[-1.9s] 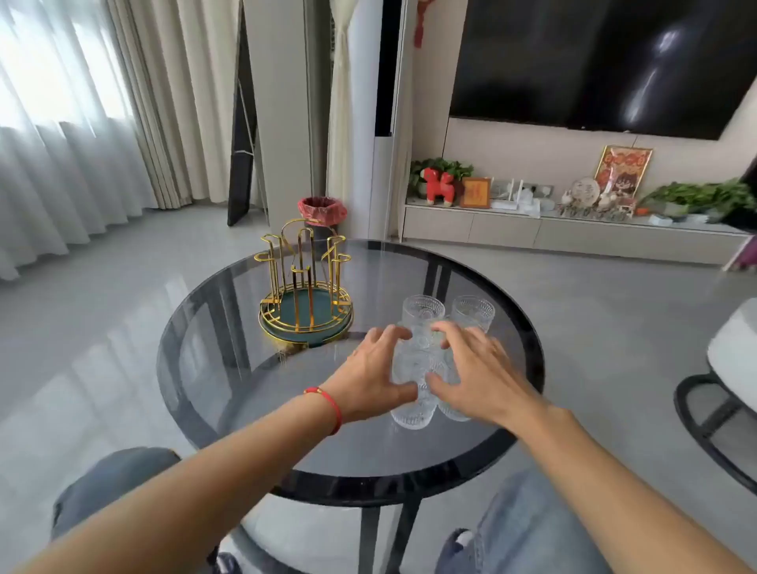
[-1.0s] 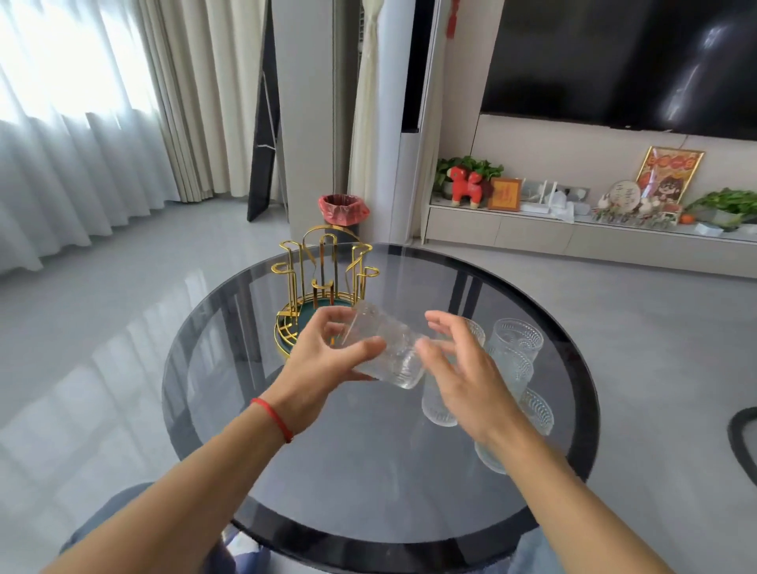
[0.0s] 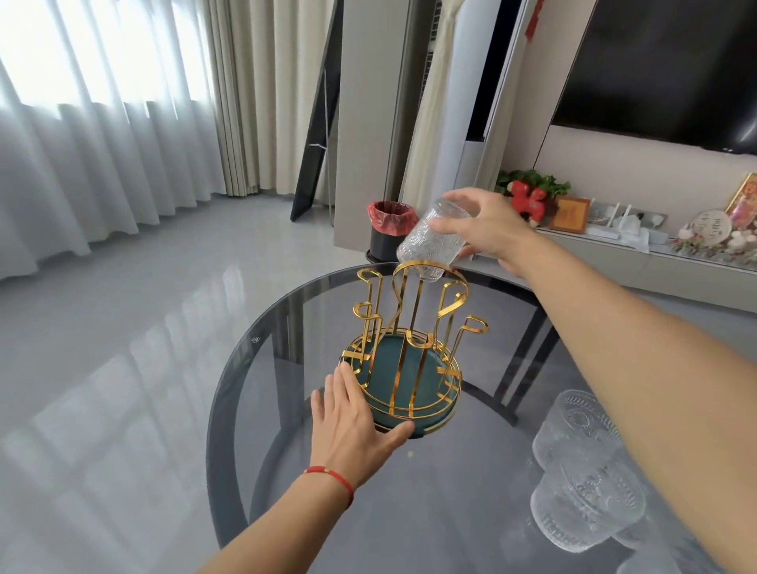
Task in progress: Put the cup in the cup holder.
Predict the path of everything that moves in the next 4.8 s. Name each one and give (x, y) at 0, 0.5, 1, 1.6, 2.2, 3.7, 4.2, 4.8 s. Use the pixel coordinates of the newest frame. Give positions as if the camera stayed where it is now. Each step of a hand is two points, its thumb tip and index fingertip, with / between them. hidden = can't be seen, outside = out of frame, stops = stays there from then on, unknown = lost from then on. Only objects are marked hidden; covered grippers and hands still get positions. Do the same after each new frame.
clear ribbed glass cup: (434, 240) (412, 295) stops
clear ribbed glass cup: (584, 503) (584, 503) (584, 503) (584, 503) (574, 492) (406, 215) (364, 275) (364, 302)
left hand: (416, 414)/(351, 357) (417, 414)/(350, 357) (420, 417)/(350, 359) (525, 513)/(516, 462) (541, 532)/(530, 461) (403, 432)/(393, 399) stops
right hand: (430, 224)/(442, 197) (409, 293)/(394, 260) (443, 260)/(432, 251) (592, 483)/(608, 441) (561, 525)/(580, 452) (407, 186)/(432, 161) (347, 266)/(362, 227) (368, 301)/(355, 255)

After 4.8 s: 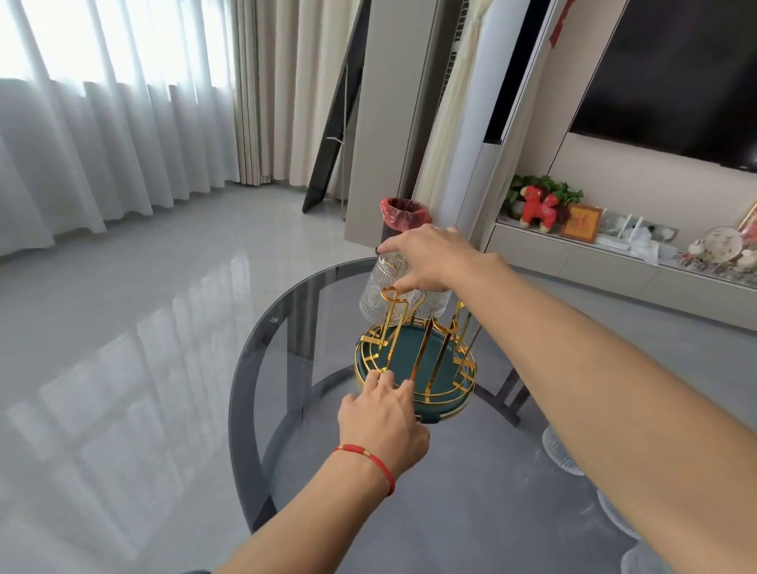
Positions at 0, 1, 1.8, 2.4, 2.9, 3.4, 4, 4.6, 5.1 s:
clear ribbed glass cup: (645, 561) (645, 561) (536, 464) (527, 388) (537, 257) (488, 279) (476, 303) stops
clear ribbed glass cup: (563, 450) (563, 450) (563, 450) (563, 450) (563, 450) (563, 450) (563, 450) (563, 450) (524, 416)
left hand: (420, 415)/(409, 383) (565, 542)/(562, 471) (604, 526)/(546, 421) (533, 449)/(492, 384) (444, 444)/(424, 401) (438, 439)/(424, 405) (441, 432)/(426, 402) (507, 448)/(516, 436) (533, 465)/(507, 377)
right hand: (390, 287)/(379, 241) (667, 546)/(708, 487) (601, 491)/(584, 433) (569, 400)/(575, 357) (529, 250)/(567, 214) (490, 284)/(494, 244) (487, 300)/(495, 269) (562, 423)/(595, 392) (498, 443)/(523, 364)

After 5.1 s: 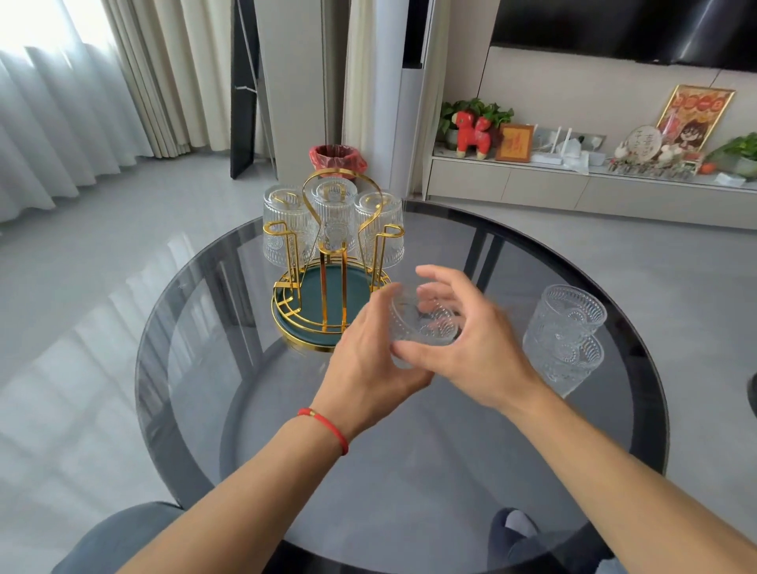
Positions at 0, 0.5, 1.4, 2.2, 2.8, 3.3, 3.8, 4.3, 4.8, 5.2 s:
clear ribbed glass cup: (423, 322) (379, 306) (280, 225) (281, 263) stops
clear ribbed glass cup: (565, 363) (565, 363) (565, 363) (565, 363) (552, 366) (549, 373) (414, 345) (432, 299) (391, 225) (372, 253)
left hand: (436, 365)/(405, 289) (409, 308)/(362, 281) (357, 369)/(338, 332) (355, 345)/(356, 333) (432, 388)/(453, 337) (449, 404)/(462, 347) (443, 358)/(391, 302) (393, 358)/(359, 305) (368, 370)/(353, 340) (367, 373)/(356, 339)
right hand: (393, 350)/(415, 272) (415, 298)/(391, 300) (264, 223)/(274, 157) (280, 250)/(288, 223) (533, 361)/(564, 317) (521, 374)/(556, 308) (456, 325)/(451, 304) (450, 296)/(476, 267) (389, 216)/(415, 173) (360, 250)/(390, 204)

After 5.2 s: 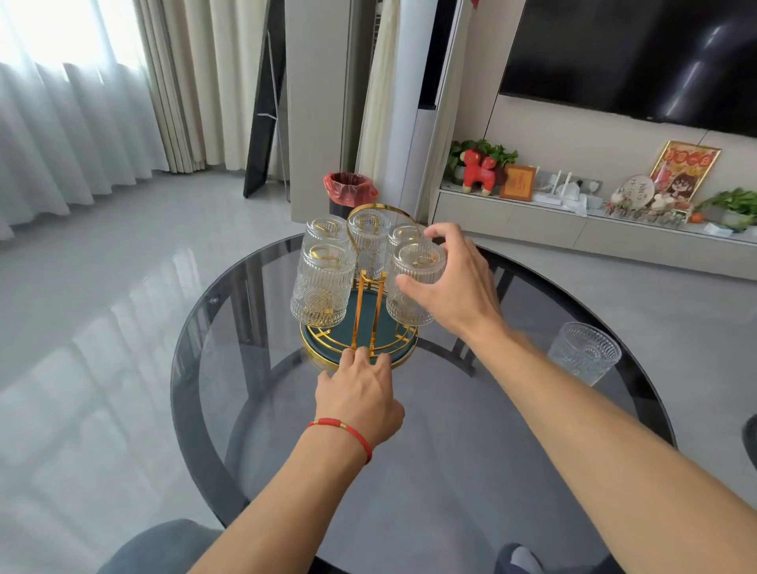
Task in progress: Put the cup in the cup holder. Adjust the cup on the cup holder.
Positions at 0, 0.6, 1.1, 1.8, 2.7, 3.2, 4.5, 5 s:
clear ribbed glass cup: (414, 283) (426, 299) (426, 299) (426, 299) (426, 299) hidden (421, 292) (425, 293)
clear ribbed glass cup: (582, 355) (582, 355) (577, 360) (463, 389) (403, 272) (373, 294) (371, 301) (371, 301)
left hand: (395, 396)/(383, 362) (421, 370)/(426, 348) (436, 392)/(446, 367) (494, 408)/(457, 344) (382, 389)/(369, 336) (385, 407)/(377, 371) (412, 412)/(402, 374) (404, 410)/(395, 377)
right hand: (397, 279)/(426, 238) (477, 347)/(482, 307) (557, 362)/(597, 322) (450, 431)/(460, 331) (387, 276)/(410, 213) (352, 289)/(363, 239) (431, 304)/(415, 261) (457, 295)/(426, 263)

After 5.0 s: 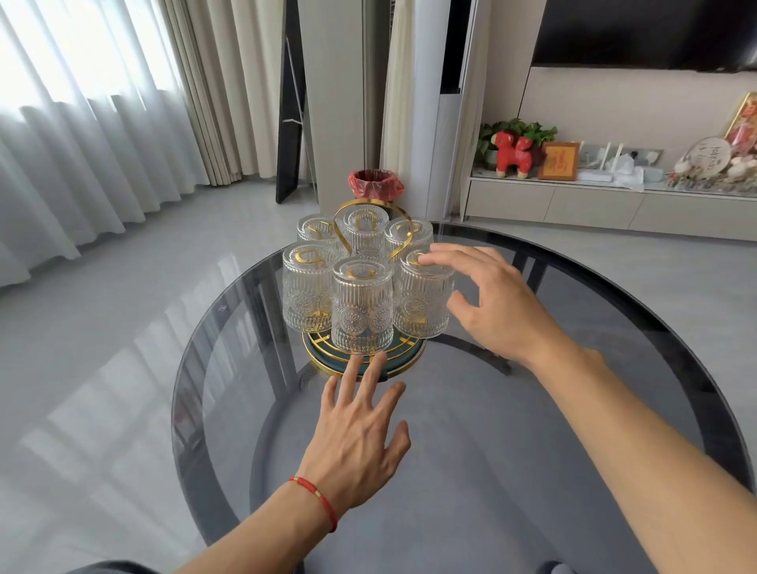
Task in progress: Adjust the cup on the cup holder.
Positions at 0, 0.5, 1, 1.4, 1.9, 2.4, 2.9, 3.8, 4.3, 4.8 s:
right hand: (458, 293)/(421, 259) (447, 300)/(412, 256) (463, 302)/(417, 263) (463, 301)/(419, 266) (452, 289)/(423, 254) (421, 214)/(402, 204) (431, 216)/(409, 221) (431, 204)/(412, 212) (358, 176)/(362, 230) (358, 153)/(355, 221)

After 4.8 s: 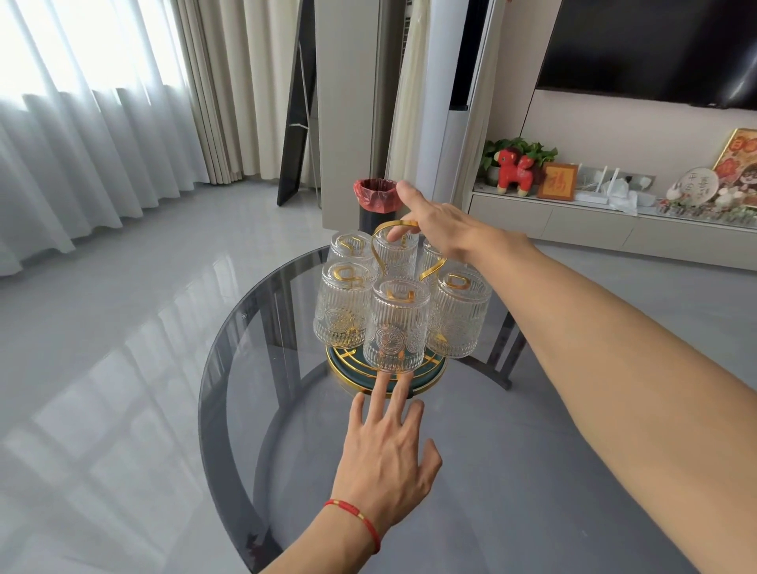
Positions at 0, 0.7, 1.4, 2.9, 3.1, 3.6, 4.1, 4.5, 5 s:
clear ribbed glass cup: (395, 251) (394, 249) (392, 251) (359, 251) stops
right hand: (401, 176)/(387, 240) (387, 179)/(394, 218) (380, 179)/(380, 204) (342, 212)/(339, 239) (338, 212)/(336, 238) (355, 217)/(349, 233) (357, 215)/(343, 216) (361, 315)/(347, 275) (341, 324)/(329, 276)

